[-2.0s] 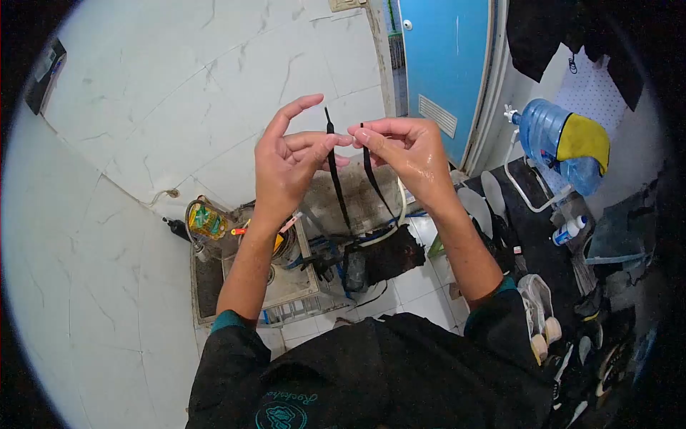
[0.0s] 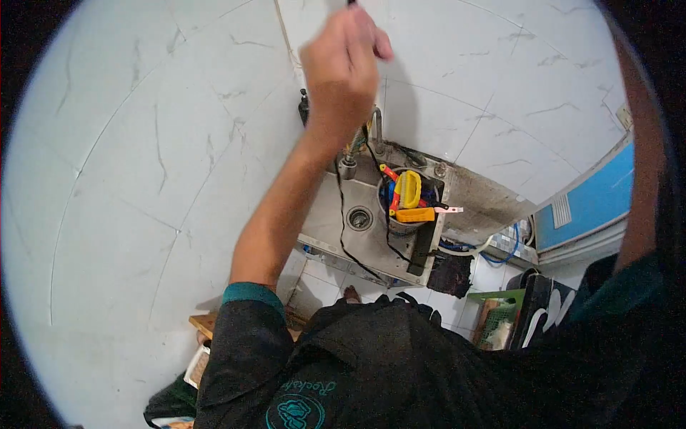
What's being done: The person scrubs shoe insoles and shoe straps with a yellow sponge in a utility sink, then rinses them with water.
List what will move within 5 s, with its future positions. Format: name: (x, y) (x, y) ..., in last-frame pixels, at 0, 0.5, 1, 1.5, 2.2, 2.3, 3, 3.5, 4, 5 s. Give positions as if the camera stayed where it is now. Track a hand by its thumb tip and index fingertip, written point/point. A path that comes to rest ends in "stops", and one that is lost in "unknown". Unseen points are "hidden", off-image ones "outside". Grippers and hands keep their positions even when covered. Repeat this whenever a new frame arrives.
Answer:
black shoelaces: hidden (340, 96) (356, 111) (399, 119) (544, 326) (562, 339) (593, 357) (584, 354) (601, 339) (575, 314)

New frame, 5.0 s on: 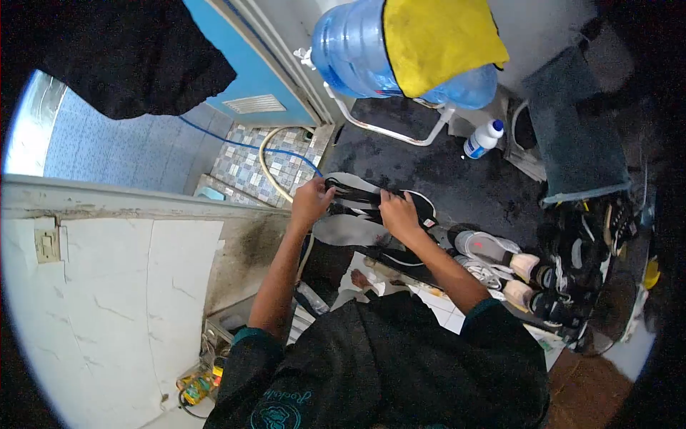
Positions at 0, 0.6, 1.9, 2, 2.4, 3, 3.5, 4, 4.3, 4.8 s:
black shoelaces: (355, 194) (343, 236) hidden hidden hidden hidden hidden hidden hidden hidden
small open metal pot: (235, 374) (235, 374) (236, 367) (233, 375) (233, 369) (237, 384) (240, 387) (242, 382) (245, 381) (253, 386)
yellow scrub brush with loop handle: (229, 372) (229, 372) (229, 372) (227, 373) (229, 368) (232, 385) (235, 390) (238, 388) (240, 388) (241, 393)
orange scrub brush with black bristles: (236, 384) (236, 384) (236, 384) (240, 383) (242, 379) (248, 400) (250, 402) (252, 399) (253, 398) (259, 405)
red brush with yellow tip: (217, 380) (217, 380) (217, 380) (218, 380) (220, 374) (224, 388) (232, 391) stops
pink-handled brush: (232, 360) (232, 360) (232, 360) (233, 359) (237, 360) (244, 384) (238, 386) (238, 385) (238, 385) (250, 396)
left hand: (333, 189)/(323, 184) (286, 289)/(280, 282) (241, 409)/(238, 407) (232, 401)/(226, 402) (226, 390)/(217, 390) (229, 399)/(220, 396) (234, 397)/(227, 395) (236, 396)/(233, 391) (238, 394)/(235, 390) (241, 403)/(230, 399)
right hand: (386, 207)/(386, 196) (328, 260)/(329, 257) (226, 361)/(220, 351) (227, 362)/(223, 352) (229, 358)/(226, 354) (230, 387)/(224, 374) (228, 393)/(228, 390) (231, 395)/(225, 384) (233, 396)/(226, 388) (243, 396)/(238, 390)

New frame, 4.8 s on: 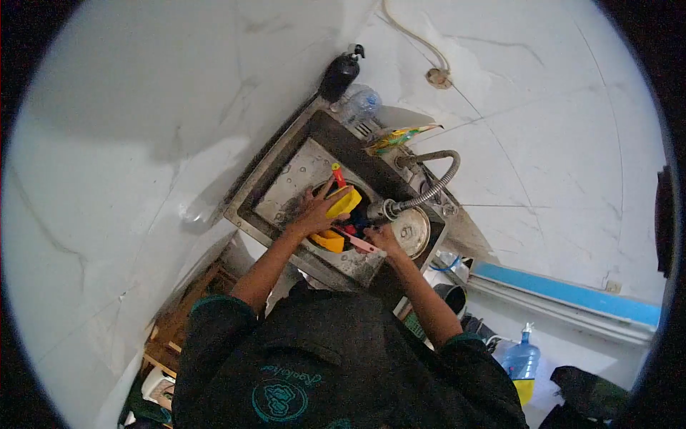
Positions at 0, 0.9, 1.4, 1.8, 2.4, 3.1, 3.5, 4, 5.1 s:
small open metal pot: (343, 219) (328, 229) (325, 215) stops
yellow scrub brush with loop handle: (343, 203) (338, 223) (332, 221) (332, 221) (332, 221) (325, 230) (342, 218) (335, 214) (337, 211)
black toothbrush: (342, 230) (337, 245) (348, 247) (360, 250) (381, 254) stops
pink-handled brush: (362, 245) (344, 263) (338, 255) stops
left hand: (346, 218)/(350, 190) (334, 228)/(337, 209) (322, 215)/(316, 193) (321, 214)/(311, 195) (302, 211)/(303, 200) (343, 216)/(342, 201) (357, 214)/(351, 203) (340, 211)/(332, 202) (353, 202)/(344, 193)
right hand: (363, 230)/(367, 216) (350, 250)/(359, 239) (608, 290)/(614, 298) (610, 275)/(614, 291) (406, 266)/(403, 259) (351, 211)/(354, 205) (355, 213)/(348, 214) (354, 211)/(347, 212) (350, 210)/(346, 211)

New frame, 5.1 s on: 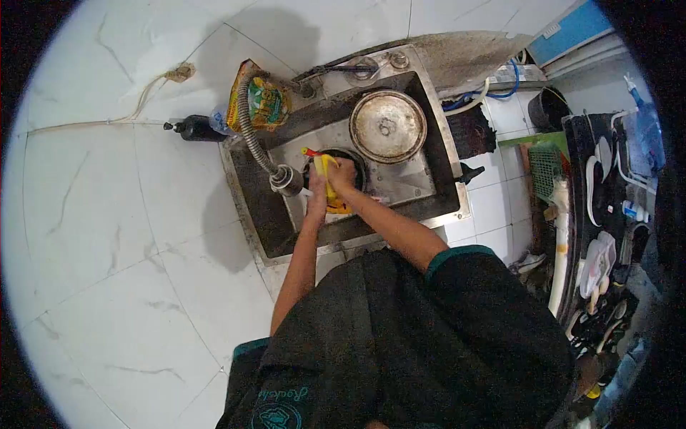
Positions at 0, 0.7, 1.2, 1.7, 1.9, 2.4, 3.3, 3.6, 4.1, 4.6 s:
yellow scrub brush with loop handle: (327, 177) (325, 185) (321, 185) (326, 180) (327, 160) (386, 115) (397, 121) stops
orange scrub brush with black bristles: (338, 207) (338, 207) (338, 207) (338, 207) (338, 207) (343, 207) (331, 199) (322, 195) (308, 188) (312, 183)
left hand: (309, 170)/(307, 165) (308, 182)/(309, 175) (314, 179)/(315, 174) (312, 178)/(315, 171) (310, 179)/(314, 169) (336, 218)/(333, 200) (317, 183)/(318, 177) (311, 187)/(317, 180) (305, 186)/(311, 182) (307, 187)/(316, 188)
right hand: (323, 172)/(324, 173) (325, 174)/(325, 175) (326, 168)/(323, 162) (317, 179)/(325, 162) (318, 164)/(328, 148) (386, 127)/(385, 102) (309, 181)/(318, 150) (302, 185)/(312, 158) (300, 190)/(310, 158) (304, 191)/(309, 168)

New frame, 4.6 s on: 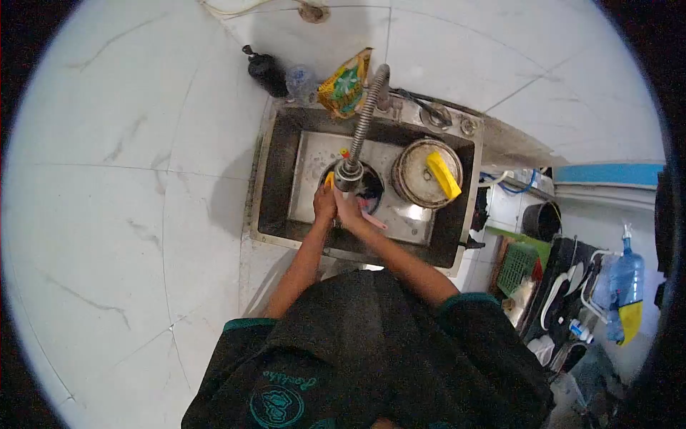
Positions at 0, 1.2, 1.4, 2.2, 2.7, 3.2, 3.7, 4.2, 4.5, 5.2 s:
orange scrub brush with black bristles: (330, 182) (339, 207) (339, 196) (342, 187) (335, 182) (342, 173) (351, 201) (422, 167) (418, 162) (432, 173)
black toothbrush: (348, 203) (348, 203) (348, 203) (348, 203) (348, 203) (348, 203) (348, 203) (348, 203) (341, 191) (333, 209)
left hand: (328, 185)/(333, 189) (338, 186)/(347, 185) (336, 187)/(346, 186) (334, 187)/(337, 187) (325, 186)/(328, 188) (323, 175)/(328, 174) (343, 182)/(342, 177) (332, 209)/(325, 200) (333, 197)/(330, 186) (321, 217)/(322, 221)
right hand: (331, 188)/(343, 169) (330, 188)/(334, 172) (335, 190)/(340, 183) (351, 183)/(349, 182) (336, 184)/(340, 179) (347, 190)/(352, 185) (349, 187)/(356, 173) (421, 178)/(432, 154) (422, 175)/(429, 153) (343, 188)/(347, 184)

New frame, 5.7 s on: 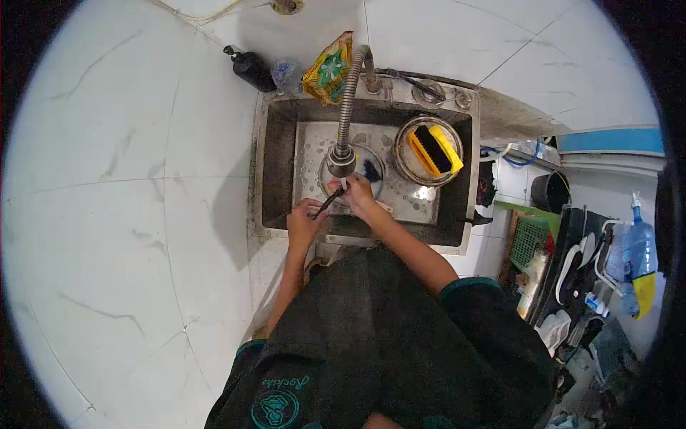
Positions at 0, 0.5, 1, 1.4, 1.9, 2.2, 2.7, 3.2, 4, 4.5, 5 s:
black toothbrush: (327, 203) (329, 198) (371, 167) (403, 143) (418, 169) stops
red brush with yellow tip: (333, 186) (333, 186) (333, 186) (334, 179) (333, 204) (340, 202) (339, 206) (337, 205) (343, 204) (398, 176) (466, 143)
left hand: (327, 212)/(319, 206) (332, 218)/(328, 218) (329, 197)/(321, 189) (338, 186)/(329, 179) (334, 203)/(340, 203) (338, 205)/(344, 204) (341, 205)/(347, 204) (332, 205)/(338, 205) (338, 201)/(343, 206) (332, 183)/(326, 181) (355, 196)/(351, 178)
right hand: (343, 173)/(340, 173) (342, 169)/(331, 169) (395, 157)/(399, 147) (398, 156)/(399, 148) (341, 172)/(348, 168) (337, 173)/(339, 169) (337, 171)/(336, 167) (328, 177)/(331, 167) (338, 166)/(343, 162) (449, 122)/(458, 111) (450, 135)/(452, 126)

